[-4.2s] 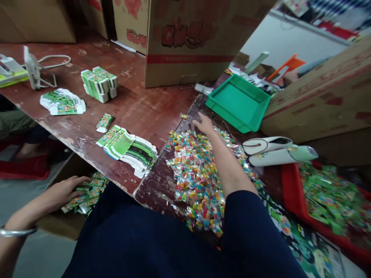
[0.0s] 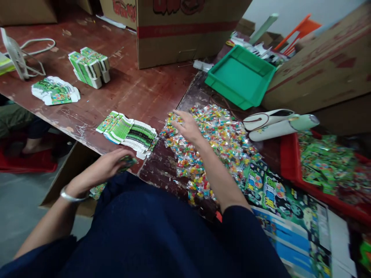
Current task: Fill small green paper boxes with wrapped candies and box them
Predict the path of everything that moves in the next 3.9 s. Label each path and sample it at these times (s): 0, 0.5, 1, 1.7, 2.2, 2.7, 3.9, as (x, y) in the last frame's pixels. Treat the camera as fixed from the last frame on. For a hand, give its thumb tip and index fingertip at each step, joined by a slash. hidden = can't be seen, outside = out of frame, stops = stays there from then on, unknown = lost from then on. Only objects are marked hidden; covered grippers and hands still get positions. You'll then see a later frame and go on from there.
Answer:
small green paper box: hidden hidden (111, 119) (161, 143) (162, 138) (164, 149) (160, 157)
left hand: (127, 163)/(134, 160) (102, 144)/(103, 142) (113, 120)/(105, 119) (164, 154)/(161, 136) (161, 148)/(168, 144) (165, 157)/(168, 153) (163, 156)/(161, 145)
right hand: (169, 123)/(170, 114) (163, 141)/(167, 129) (164, 154)/(164, 141) (170, 136)/(166, 137) (162, 153)/(159, 146) (164, 152)/(166, 151) (166, 146)/(169, 144)

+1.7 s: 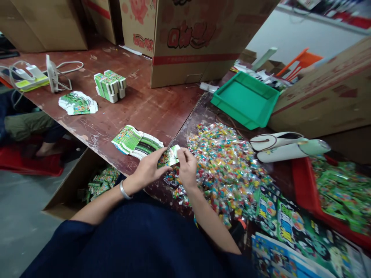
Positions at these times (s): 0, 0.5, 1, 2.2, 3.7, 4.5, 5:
small green paper box: (169, 157) (171, 152) (172, 163) (166, 170) (161, 184) (158, 165) (168, 168)
left hand: (171, 168)/(169, 150) (170, 162)/(175, 158) (173, 171)/(176, 168) (170, 170)/(168, 159) (164, 181)/(165, 173) (156, 172)/(154, 168) (166, 173)/(164, 161)
right hand: (178, 151)/(174, 151) (169, 167)/(166, 159) (172, 166)/(174, 165) (174, 160)/(176, 158) (166, 174)/(167, 177) (184, 151)/(185, 154) (170, 157)/(169, 158)

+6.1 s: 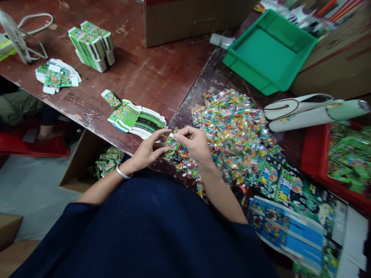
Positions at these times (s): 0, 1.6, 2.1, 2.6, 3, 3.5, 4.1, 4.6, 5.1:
small green paper box: (111, 98) (92, 97) (163, 153) (176, 143) (174, 141) (171, 144) (158, 148) hidden hidden
small green paper box: hidden (105, 128) (105, 128) (105, 128) (105, 128) (105, 128) (105, 128) (104, 123) (106, 119)
wrapped candy: hidden (179, 131) (193, 130) hidden hidden hidden hidden hidden hidden
left hand: (170, 150)/(172, 132) (86, 88)/(91, 93) (167, 153)/(169, 141) (177, 149)/(175, 138) (176, 144)/(173, 133) (173, 145)/(166, 134) (159, 147)/(159, 139) (111, 131)/(99, 124) (102, 125)/(104, 126)
right hand: (172, 135)/(176, 138) (179, 129)/(179, 129) (196, 123)/(203, 127) (180, 133)/(181, 139) (178, 140)/(178, 135) (173, 136)/(177, 136) (171, 142)/(168, 136) (175, 137)/(173, 134) (169, 137)/(166, 132)

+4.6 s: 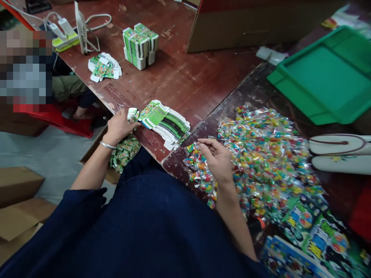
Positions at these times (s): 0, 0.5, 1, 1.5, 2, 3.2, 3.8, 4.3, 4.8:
small green paper box: (133, 115) (138, 112) (186, 151) (187, 153) (197, 148) (192, 154) (171, 132) (182, 134) (195, 144)
wrapped candy: hidden hidden hidden hidden hidden hidden (198, 144) (205, 139) hidden
left hand: (137, 124)/(127, 115) (132, 117)/(133, 118) (185, 150)/(190, 153) (189, 158)/(189, 157) (195, 155)/(195, 133) (193, 159)/(199, 137) (171, 127)/(162, 117) (178, 144)/(181, 129) (188, 152)/(193, 141)
right hand: (200, 144)/(198, 141) (194, 143)/(191, 138) (198, 141)/(197, 136) (190, 154)/(197, 152) (201, 145)/(208, 137) (198, 140)/(201, 146) (201, 143)/(201, 141) (208, 139)/(209, 135) (202, 139)/(197, 139)

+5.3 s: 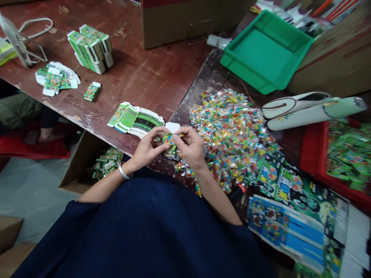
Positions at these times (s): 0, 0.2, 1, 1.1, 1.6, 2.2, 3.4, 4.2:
small green paper box: (170, 140) (169, 140) (165, 144) (158, 144) hidden hidden hidden hidden
small green paper box: (92, 91) (92, 91) (92, 91) (92, 91) (92, 91) (88, 89) (175, 143) (177, 145)
left hand: (172, 146)/(168, 133) (172, 145)/(162, 131) (166, 147)/(166, 133) (158, 146)/(157, 134) (91, 115)/(88, 108) (99, 92)/(89, 90) (175, 147)/(172, 143) (180, 147)/(173, 135)
right hand: (173, 135)/(173, 134) (173, 133)/(177, 127) (168, 132)/(168, 139) (167, 138)/(163, 136) (172, 139)/(171, 133) (186, 143)/(184, 140) (181, 133)/(180, 138) (183, 136)/(184, 134)

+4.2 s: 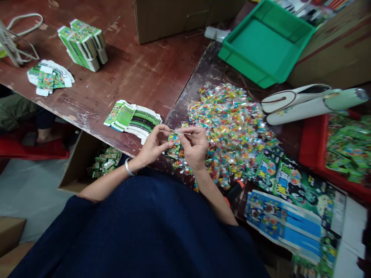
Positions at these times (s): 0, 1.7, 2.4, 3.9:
small green paper box: hidden hidden (170, 134) (170, 145)
right hand: (180, 134)/(182, 131) (177, 142)/(175, 139) (179, 129)/(177, 129) (174, 135)/(176, 135)

